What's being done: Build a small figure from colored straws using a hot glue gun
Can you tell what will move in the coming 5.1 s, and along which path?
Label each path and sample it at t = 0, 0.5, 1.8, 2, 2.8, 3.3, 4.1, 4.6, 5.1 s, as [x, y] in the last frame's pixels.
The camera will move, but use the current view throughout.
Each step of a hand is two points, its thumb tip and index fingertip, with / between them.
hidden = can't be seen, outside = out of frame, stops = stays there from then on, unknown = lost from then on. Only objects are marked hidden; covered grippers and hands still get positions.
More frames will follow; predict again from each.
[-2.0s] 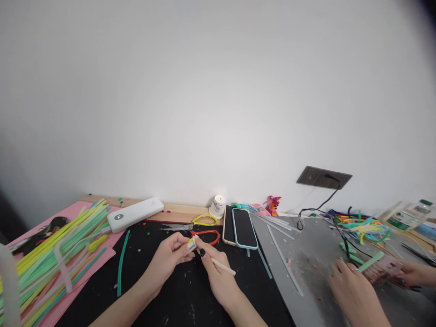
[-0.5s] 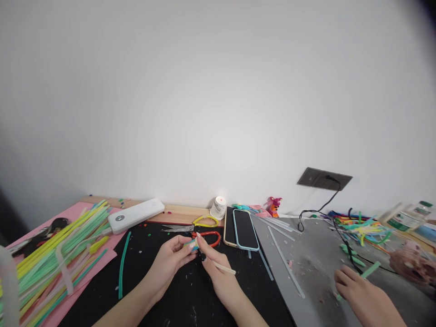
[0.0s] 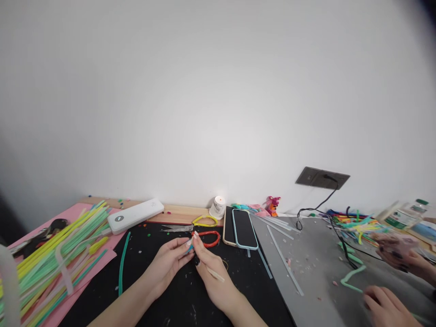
small multicolored pipe-cleaner figure with cream coil: [191, 244] [198, 244] [201, 258] [203, 262] [203, 263] [196, 261] [199, 254] [194, 246] [192, 244]
left hand: [194, 243]/[191, 241] [199, 244]/[199, 243] [207, 262]/[208, 259] [205, 268]/[207, 263] [210, 266]/[210, 270] [202, 264]/[205, 267] [205, 257]/[208, 248] [200, 245]/[200, 240] [198, 242]/[198, 236]
right hand: [194, 260]/[191, 236] [211, 243]/[205, 233] [209, 251]/[212, 257] [209, 250]/[213, 255] [210, 242]/[213, 250] [209, 244]/[213, 251] [212, 241]/[215, 250] [214, 242]/[216, 248] [210, 244]/[213, 250]

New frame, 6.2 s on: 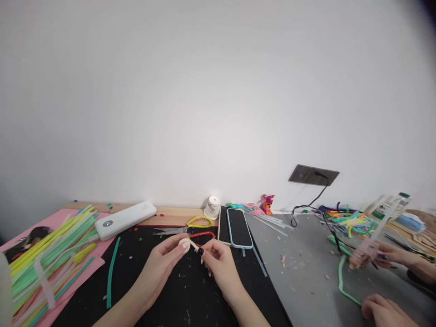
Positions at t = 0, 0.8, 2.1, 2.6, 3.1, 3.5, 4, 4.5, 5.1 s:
small multicolored pipe-cleaner figure with cream coil: [185, 244] [185, 244] [190, 246] [190, 252] [190, 252] [191, 249] [190, 252] [191, 252] [192, 256]
left hand: [187, 240]/[189, 234] [187, 240]/[188, 232] [193, 248]/[191, 243] [194, 257]/[196, 244] [192, 260]/[195, 242] [194, 262]/[195, 238] [192, 253]/[193, 241] [192, 255]/[195, 242] [192, 252]/[193, 252]
right hand: [199, 249]/[201, 256] [188, 266]/[190, 266] [191, 260]/[194, 255] [191, 259]/[195, 264] [196, 262]/[194, 263] [201, 257]/[196, 257] [201, 261]/[192, 260] [204, 256]/[196, 254] [202, 254]/[195, 258]

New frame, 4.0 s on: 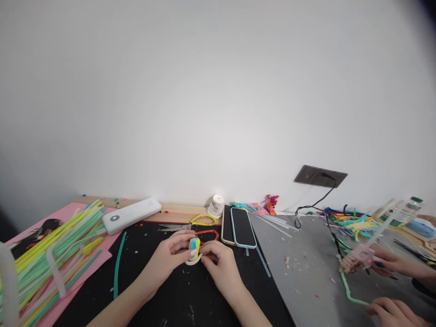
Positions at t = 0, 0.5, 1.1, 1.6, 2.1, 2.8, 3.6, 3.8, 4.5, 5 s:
small multicolored pipe-cleaner figure with cream coil: [195, 249] [195, 249] [196, 254] [195, 244] [191, 244] [195, 258] [197, 264] [196, 264] [193, 250] [193, 244]
left hand: [197, 250]/[197, 238] [196, 252]/[199, 239] [197, 250]/[198, 250] [195, 244]/[195, 243] [195, 245]/[195, 240] [197, 258]/[202, 261] [200, 272]/[197, 268] [201, 270]/[193, 267] [198, 252]/[201, 245] [194, 241]/[196, 234]
right hand: [205, 259]/[197, 257] [208, 254]/[200, 252] [206, 252]/[199, 256] [205, 257]/[201, 269] [206, 258]/[198, 265] [208, 253]/[206, 259] [200, 255]/[206, 252] [199, 255]/[205, 252] [204, 246]/[200, 255] [207, 242]/[199, 245]

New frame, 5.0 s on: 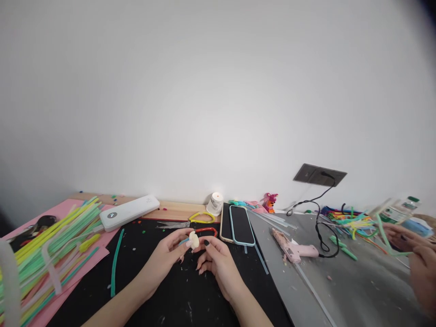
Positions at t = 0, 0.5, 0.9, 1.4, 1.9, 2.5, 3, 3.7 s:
small multicolored pipe-cleaner figure with cream coil: [191, 242] [194, 254] [194, 247] [195, 247] [193, 248] [196, 250] [196, 256] [196, 259]
left hand: [192, 238]/[194, 231] [196, 257]/[199, 254] [193, 252]/[199, 245] [194, 241]/[198, 231] [197, 250]/[197, 244] [200, 261]/[202, 244] [200, 272]/[204, 248] [196, 277]/[202, 257]
right hand: [205, 239]/[198, 243] [202, 242]/[196, 241] [193, 264]/[197, 243] [199, 253]/[198, 242] [200, 250]/[197, 241] [199, 247]/[198, 239] [199, 250]/[199, 249] [198, 250]/[198, 255]

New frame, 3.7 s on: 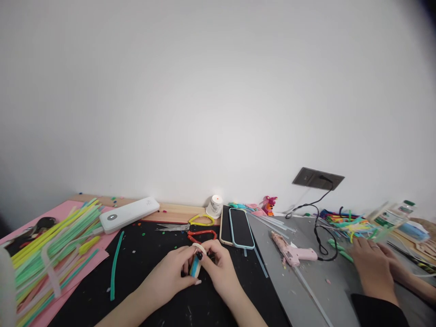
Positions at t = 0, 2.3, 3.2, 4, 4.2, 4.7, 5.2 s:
small multicolored pipe-cleaner figure with cream coil: [196, 262] [187, 243] stops
pink hot glue gun: [290, 253] [281, 237] [216, 246] [217, 247] [217, 247] [214, 250] [216, 251]
left hand: [197, 280]/[202, 260] [193, 252]/[190, 242] [195, 251]/[182, 245] [196, 252]/[185, 244] [196, 252]/[186, 245] stops
right hand: [198, 253]/[199, 258] [288, 246]/[280, 238] [209, 256]/[204, 246] [208, 257]/[204, 249] [208, 258]/[203, 248] [205, 261]/[203, 255] [209, 263]/[207, 252]

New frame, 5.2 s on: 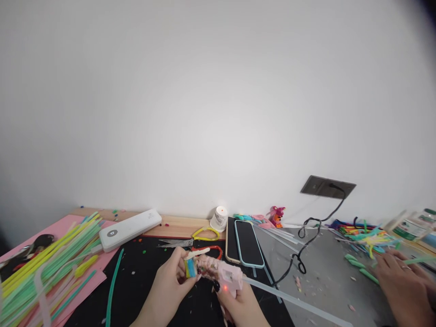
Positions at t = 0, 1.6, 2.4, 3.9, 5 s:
left hand: [197, 273]/[190, 267] [198, 267]/[196, 253] [194, 268]/[193, 257] [197, 264]/[197, 247] [191, 272]/[197, 254]
right hand: [216, 287]/[213, 273] [213, 283]/[211, 270] [213, 287]/[212, 279] [212, 281]/[210, 275] [214, 288]/[212, 287]

